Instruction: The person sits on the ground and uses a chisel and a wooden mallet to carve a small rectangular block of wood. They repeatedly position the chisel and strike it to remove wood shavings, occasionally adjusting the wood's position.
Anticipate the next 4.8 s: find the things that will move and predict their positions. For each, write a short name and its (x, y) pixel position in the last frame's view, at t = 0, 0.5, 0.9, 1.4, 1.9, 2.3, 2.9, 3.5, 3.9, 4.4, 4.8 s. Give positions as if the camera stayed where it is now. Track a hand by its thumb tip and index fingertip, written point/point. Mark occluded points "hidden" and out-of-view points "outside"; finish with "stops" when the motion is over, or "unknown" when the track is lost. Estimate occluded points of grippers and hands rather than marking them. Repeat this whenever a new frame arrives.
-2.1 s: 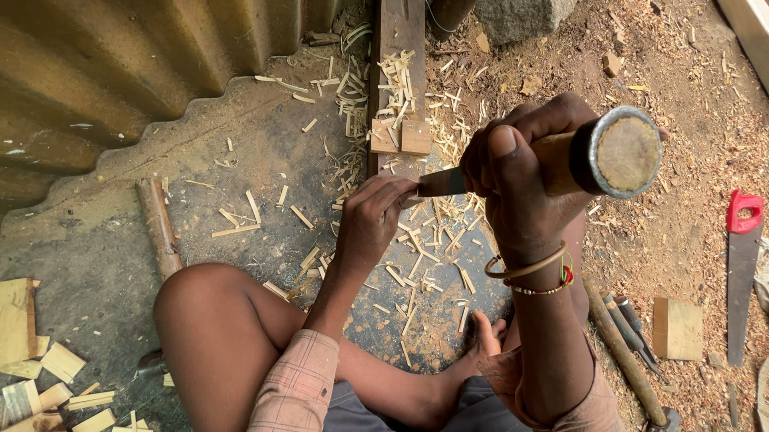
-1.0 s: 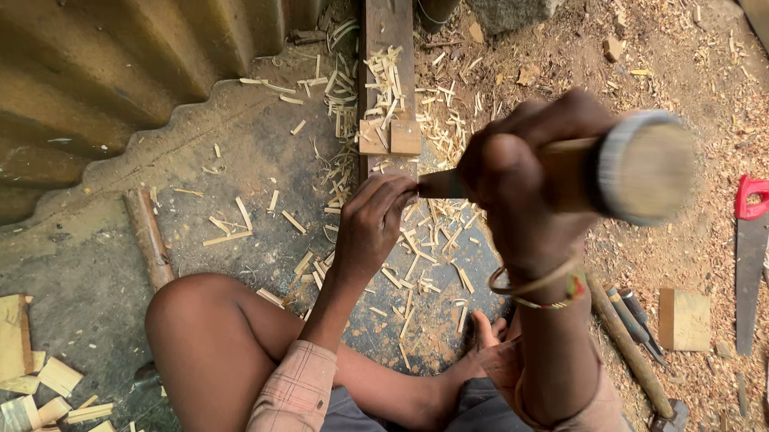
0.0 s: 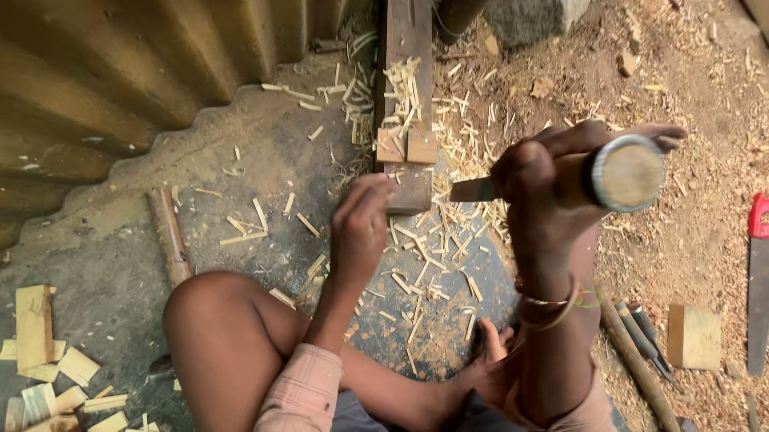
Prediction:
wood-handled chisel with blue blade: (565, 180) (631, 279) (666, 295) (652, 295) (661, 269) (581, 217) (561, 207) (546, 206) (543, 208) (539, 204) (515, 205)
small thin wooden peg: hidden hidden hidden (428, 223) (422, 204) (427, 198) (423, 199) stops
left hand: (382, 195)/(392, 185) (350, 253)/(362, 249) (365, 249)/(376, 239) (421, 228)/(426, 213) (410, 204)/(416, 193) (403, 207)/(419, 191) (407, 206)/(416, 190) (405, 206)/(416, 191) (404, 205)/(414, 191) (405, 204)/(413, 195) (399, 206)/(411, 195)
right hand: (516, 149)/(534, 161) (605, 238)/(618, 245) (641, 256)/(653, 264) (624, 259)/(626, 271) (622, 227)/(608, 244) (526, 173)/(547, 190) (507, 168)/(530, 182) (495, 171)/(520, 181) (488, 173)/(515, 182) (493, 175)/(503, 196) (464, 172)/(495, 178)

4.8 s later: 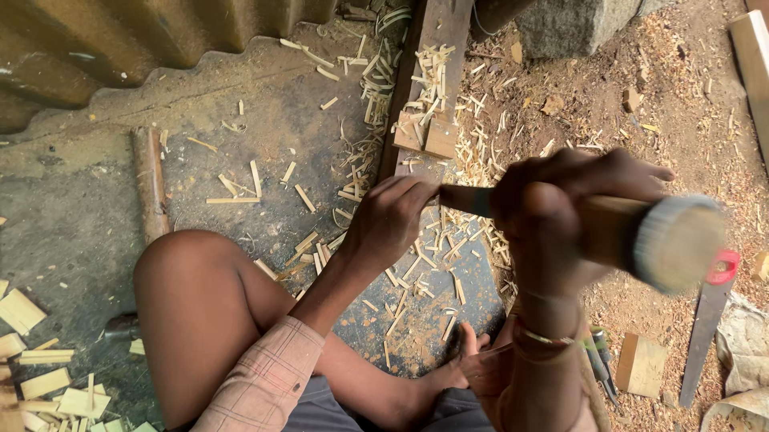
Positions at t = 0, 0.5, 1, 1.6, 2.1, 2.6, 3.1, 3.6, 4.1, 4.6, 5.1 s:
wood-handled chisel with blue blade: (589, 226) (666, 253) (648, 267) (562, 241) (558, 249) (522, 207) (476, 171) (424, 143) (423, 201) (483, 304) (452, 309)
small thin wooden peg: (437, 196) (444, 192) (444, 192) (440, 192) hidden hidden hidden hidden hidden (435, 174) (416, 163)
left hand: (415, 199)/(430, 190) (421, 200)/(433, 188) (416, 202)/(435, 184) (423, 199)/(434, 185) (423, 200)/(435, 186) (421, 194)/(433, 181) (391, 196)/(397, 170) (458, 161)/(460, 152) (466, 169)/(468, 161) (424, 193)/(428, 183) (396, 188)/(400, 179)
right hand: (543, 181)/(565, 193) (608, 192)/(606, 218) (549, 205)/(554, 230) (502, 184)/(512, 205) (505, 193)/(514, 217) (474, 172)/(492, 187) (439, 173)/(462, 175) (388, 173)/(420, 122) (426, 207)/(453, 169) (460, 341)/(489, 296) (453, 333)/(451, 320)

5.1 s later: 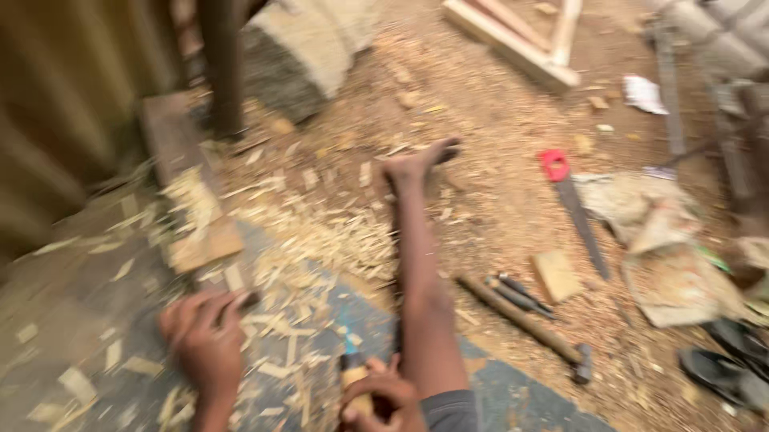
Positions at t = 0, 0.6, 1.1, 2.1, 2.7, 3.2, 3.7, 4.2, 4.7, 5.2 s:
wood-handled chisel with blue blade: (352, 366) (312, 337) (346, 362) (336, 352) (324, 358) (318, 356) (312, 353) (291, 351) (323, 340) (309, 358)
small thin wooden peg: (234, 278) (210, 295) (235, 291) (229, 278) (231, 280) (229, 280) (227, 285) (221, 283) (234, 293) (209, 295)
left hand: (232, 308)/(227, 300) (217, 302)/(209, 295) (232, 310)/(225, 307) (242, 299)/(231, 287) (237, 298)/(228, 293) (234, 300)/(226, 298) (233, 303)/(225, 304) (231, 304)/(221, 305) (234, 307)/(226, 309) (208, 313)/(202, 313)
right hand: (363, 387)/(359, 376) (338, 331)/(335, 320) (349, 395)/(340, 373) (360, 394)/(350, 352) (348, 400)/(339, 355) (344, 398)/(331, 355) (341, 400)/(323, 361) (313, 392)/(296, 360) (336, 388)/(340, 338) (335, 394)/(323, 353)

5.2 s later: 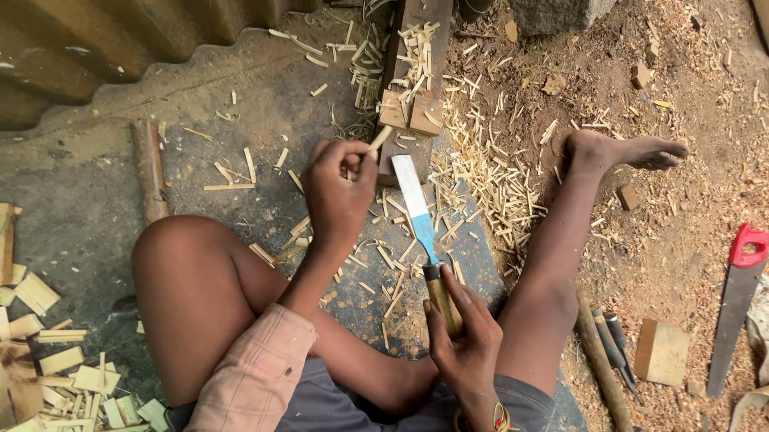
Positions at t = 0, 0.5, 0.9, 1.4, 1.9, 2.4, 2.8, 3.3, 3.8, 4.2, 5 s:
wood-handled chisel with blue blade: (430, 257) (443, 234) (430, 256) (434, 249) (435, 246) (427, 243) (422, 226) (457, 257) (436, 246) (434, 244) (440, 236)
small thin wooden peg: (380, 138) (382, 146) (399, 149) (403, 140) (405, 142) (407, 135) (404, 143) (407, 137) (404, 135) (404, 138) (414, 141)
left hand: (369, 154)/(365, 150) (372, 166)/(367, 165) (392, 169)/(384, 167) (390, 160)/(386, 162) (399, 160)/(383, 157) (395, 155)/(380, 158) (393, 156)/(377, 159) (397, 161)/(399, 150) (395, 156)/(392, 151) (395, 158)/(391, 155) (404, 165)/(401, 157)
right hand: (432, 300)/(448, 262) (438, 282)/(463, 248) (428, 301)/(448, 265) (433, 297)/(451, 257) (436, 305)/(452, 258) (420, 297)/(439, 254) (413, 274)/(433, 239) (451, 299)/(472, 267) (434, 293)/(454, 257) (431, 295)/(445, 256) (431, 281)/(451, 242)

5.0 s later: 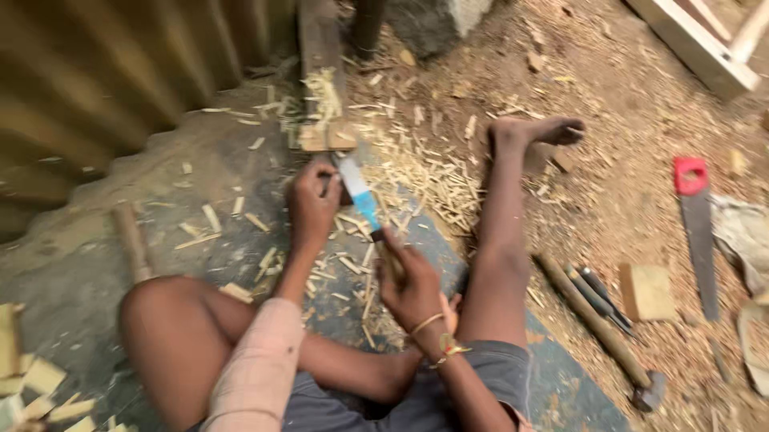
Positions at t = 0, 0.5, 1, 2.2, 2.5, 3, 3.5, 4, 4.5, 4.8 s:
wood-handled chisel with blue blade: (375, 228) (388, 256) (379, 243) (363, 234) (359, 230) (355, 230) (370, 231) (365, 236) (365, 229) (357, 219)
small thin wooden peg: (335, 160) (320, 163) (319, 157) (319, 156) (323, 152) (321, 152) (325, 162) stops
left hand: (333, 182)/(329, 176) (318, 182)/(316, 174) (318, 176)/(315, 165) (317, 173)/(310, 172) (321, 168)/(299, 174) (319, 170)/(289, 177) (322, 173)/(292, 174) stops
right hand: (381, 270)/(384, 230) (392, 296)/(403, 258) (384, 281)/(393, 244) (372, 274)/(376, 235) (367, 271)/(370, 232) (364, 270)/(361, 233) (369, 268)/(381, 231) (376, 278)/(377, 238) (375, 269)/(374, 234) (364, 262)/(365, 225)

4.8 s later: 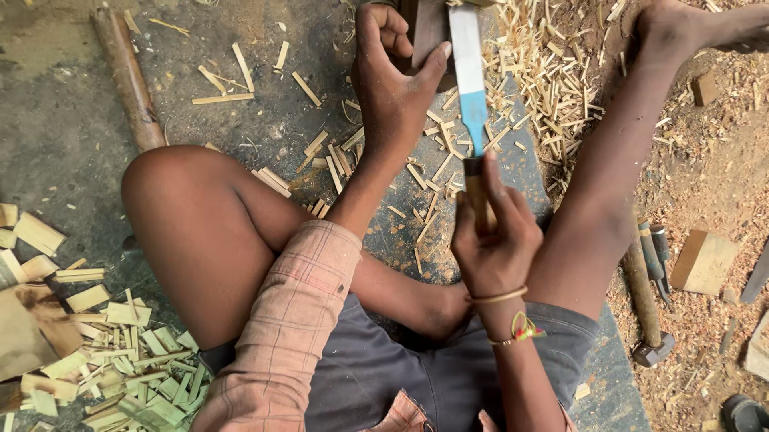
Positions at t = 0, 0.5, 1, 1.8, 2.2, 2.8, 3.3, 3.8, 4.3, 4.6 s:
wood-handled chisel with blue blade: (477, 142) (527, 154) (520, 175) (496, 176) (488, 164) (488, 172) (476, 155) (474, 150) (500, 209) (493, 206)
small thin wooden peg: (451, 24) (448, 28) (455, 36) (455, 31) (452, 23) (446, 25) (448, 16) (461, 36) (477, 60) (611, 210)
left hand: (443, 50)/(403, 33) (434, 55)/(427, 44) (443, 57)/(435, 53) (438, 71)/(436, 64) (438, 68)/(432, 60) (435, 63)/(430, 60) (439, 63)/(430, 59) (440, 63)/(433, 52) (464, 78)/(460, 68) (587, 207)/(585, 184)
right hand: (465, 203)/(489, 156) (506, 208)/(545, 162) (502, 226)/(544, 184) (485, 223)/(513, 177) (480, 214)/(506, 167) (485, 232)/(507, 180) (466, 219)/(492, 166) (462, 203)/(497, 157) (486, 255)/(515, 217) (481, 249)/(506, 210)

